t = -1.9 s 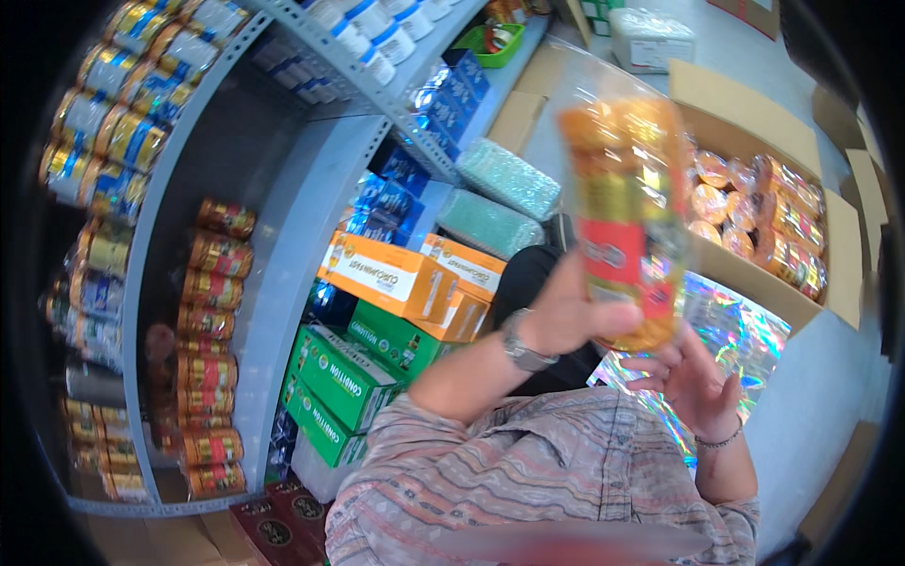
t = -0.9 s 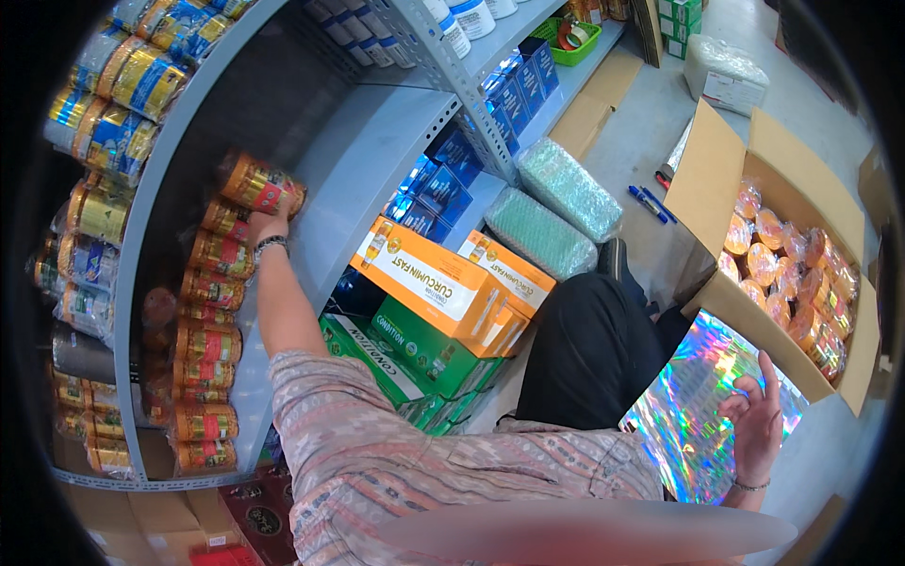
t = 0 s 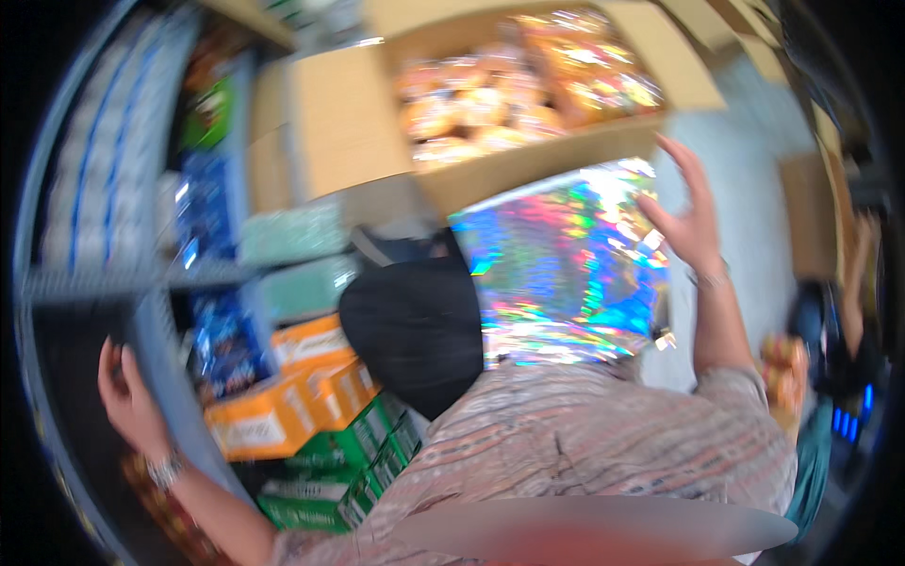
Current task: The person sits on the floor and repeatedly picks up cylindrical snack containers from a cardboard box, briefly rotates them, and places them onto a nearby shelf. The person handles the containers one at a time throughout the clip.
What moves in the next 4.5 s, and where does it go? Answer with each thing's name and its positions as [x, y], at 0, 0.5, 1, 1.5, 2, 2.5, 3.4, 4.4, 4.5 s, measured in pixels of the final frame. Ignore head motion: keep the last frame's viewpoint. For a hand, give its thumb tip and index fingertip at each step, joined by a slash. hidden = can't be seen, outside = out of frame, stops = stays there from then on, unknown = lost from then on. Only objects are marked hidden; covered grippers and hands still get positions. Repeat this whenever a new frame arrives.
holographic sticker sheet: [563, 266] [582, 262] [598, 277] [602, 286] [601, 288] [600, 288] [594, 283] [598, 279] [599, 275]
left hand: [131, 352]/[114, 340] [594, 214]/[593, 164] [615, 228]/[620, 185] [638, 245]/[635, 212] [634, 232]/[624, 216] [636, 230]/[632, 218] [629, 216]/[629, 209] stops
right hand: [642, 201]/[661, 142] [629, 194]/[629, 160] [655, 212]/[664, 180] [656, 221]/[651, 225] [651, 228]/[649, 219] [649, 232]/[651, 222] [646, 225]/[642, 212] [653, 211]/[647, 207] [653, 205]/[653, 196]

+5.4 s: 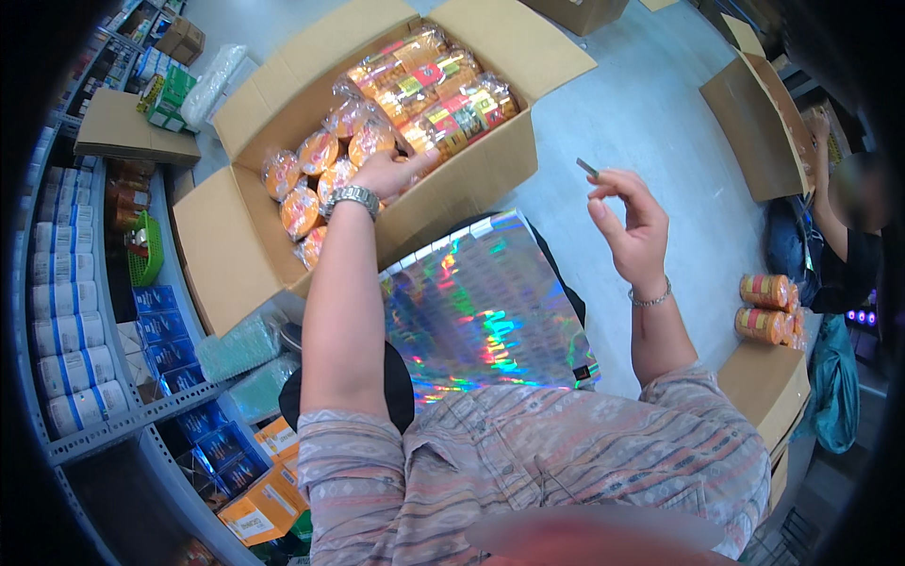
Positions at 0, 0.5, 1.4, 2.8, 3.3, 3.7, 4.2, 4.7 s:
orange-lidded snack jar in plastic wrap: [460, 122] [462, 122] [395, 234] [316, 407] [314, 406] [265, 440] [188, 536] [181, 545]
small holographic sticker: [587, 167] [578, 146] [531, 109] [387, 391] [393, 379] hidden hidden hidden
left hand: [435, 153]/[399, 158] [447, 160]/[400, 130] [300, 289]/[227, 163] [293, 372]/[284, 300] [293, 370]/[283, 302] [301, 430]/[236, 339] [223, 494]/[183, 466] [185, 522]/[184, 540]
right hand: [588, 204]/[592, 181] [573, 200]/[585, 156] [531, 205]/[524, 113] [392, 396]/[401, 387] [398, 383]/[414, 377] [427, 327]/[392, 353] [336, 471]/[297, 386] [374, 368]/[354, 315]

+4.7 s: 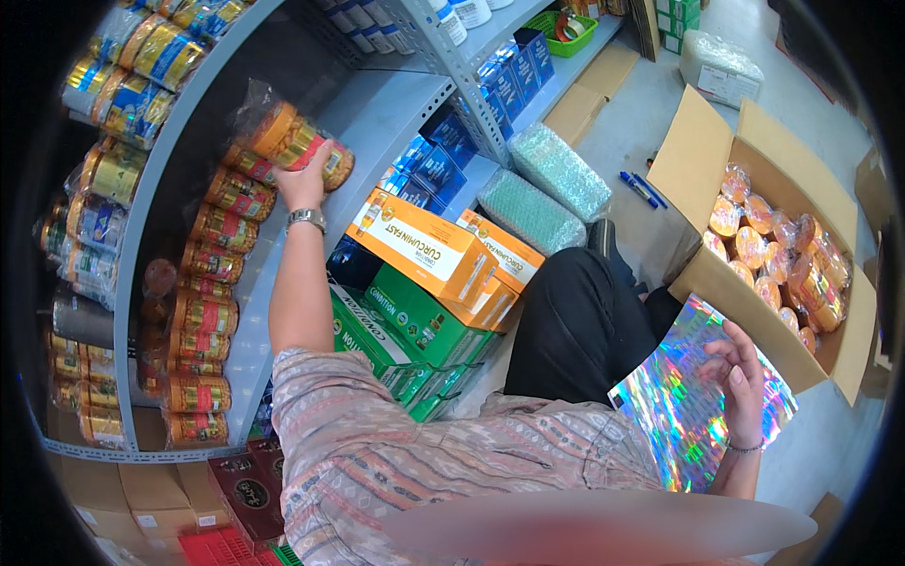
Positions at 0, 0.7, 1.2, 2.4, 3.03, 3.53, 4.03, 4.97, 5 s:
orange-lidded snack jar in plastic wrap: [297, 143] [274, 124] [257, 137] hidden hidden hidden hidden hidden hidden
holographic sticker sheet: [699, 393] [699, 393] [699, 393] [695, 406] [697, 407] [700, 407] [711, 408] [717, 403] [717, 403]
small holographic sticker: hidden hidden hidden hidden hidden hidden [768, 396] [793, 407] [793, 408]
left hand: [331, 145]/[293, 146] [322, 129]/[311, 113] [292, 139]/[285, 131] [753, 377]/[761, 360] [752, 373]/[757, 367] [752, 374]/[757, 369] [757, 389]/[763, 390] [798, 290]/[806, 242] [801, 284]/[805, 235]
right hand: [737, 370]/[724, 322] [721, 339]/[719, 315] [719, 332]/[724, 308] [761, 391]/[754, 399] [762, 390]/[755, 397] [762, 391]/[757, 395] [760, 400]/[771, 402] [759, 407]/[793, 412] [759, 406]/[794, 410]

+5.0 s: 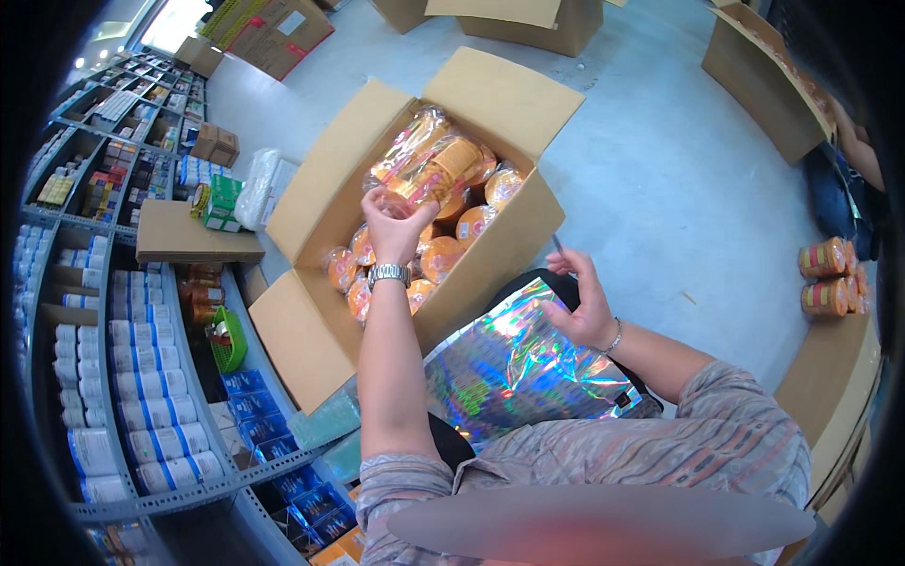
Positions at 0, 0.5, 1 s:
orange-lidded snack jar in plastic wrap: [437, 177] [430, 299] [384, 400]
small holographic sticker: [557, 243] [520, 282] [461, 343]
left hand: [430, 206]/[383, 191] [352, 389]/[310, 287] [387, 459]/[383, 381]
right hand: [542, 305]/[558, 246] [544, 236]/[502, 212] [475, 468]/[475, 332]

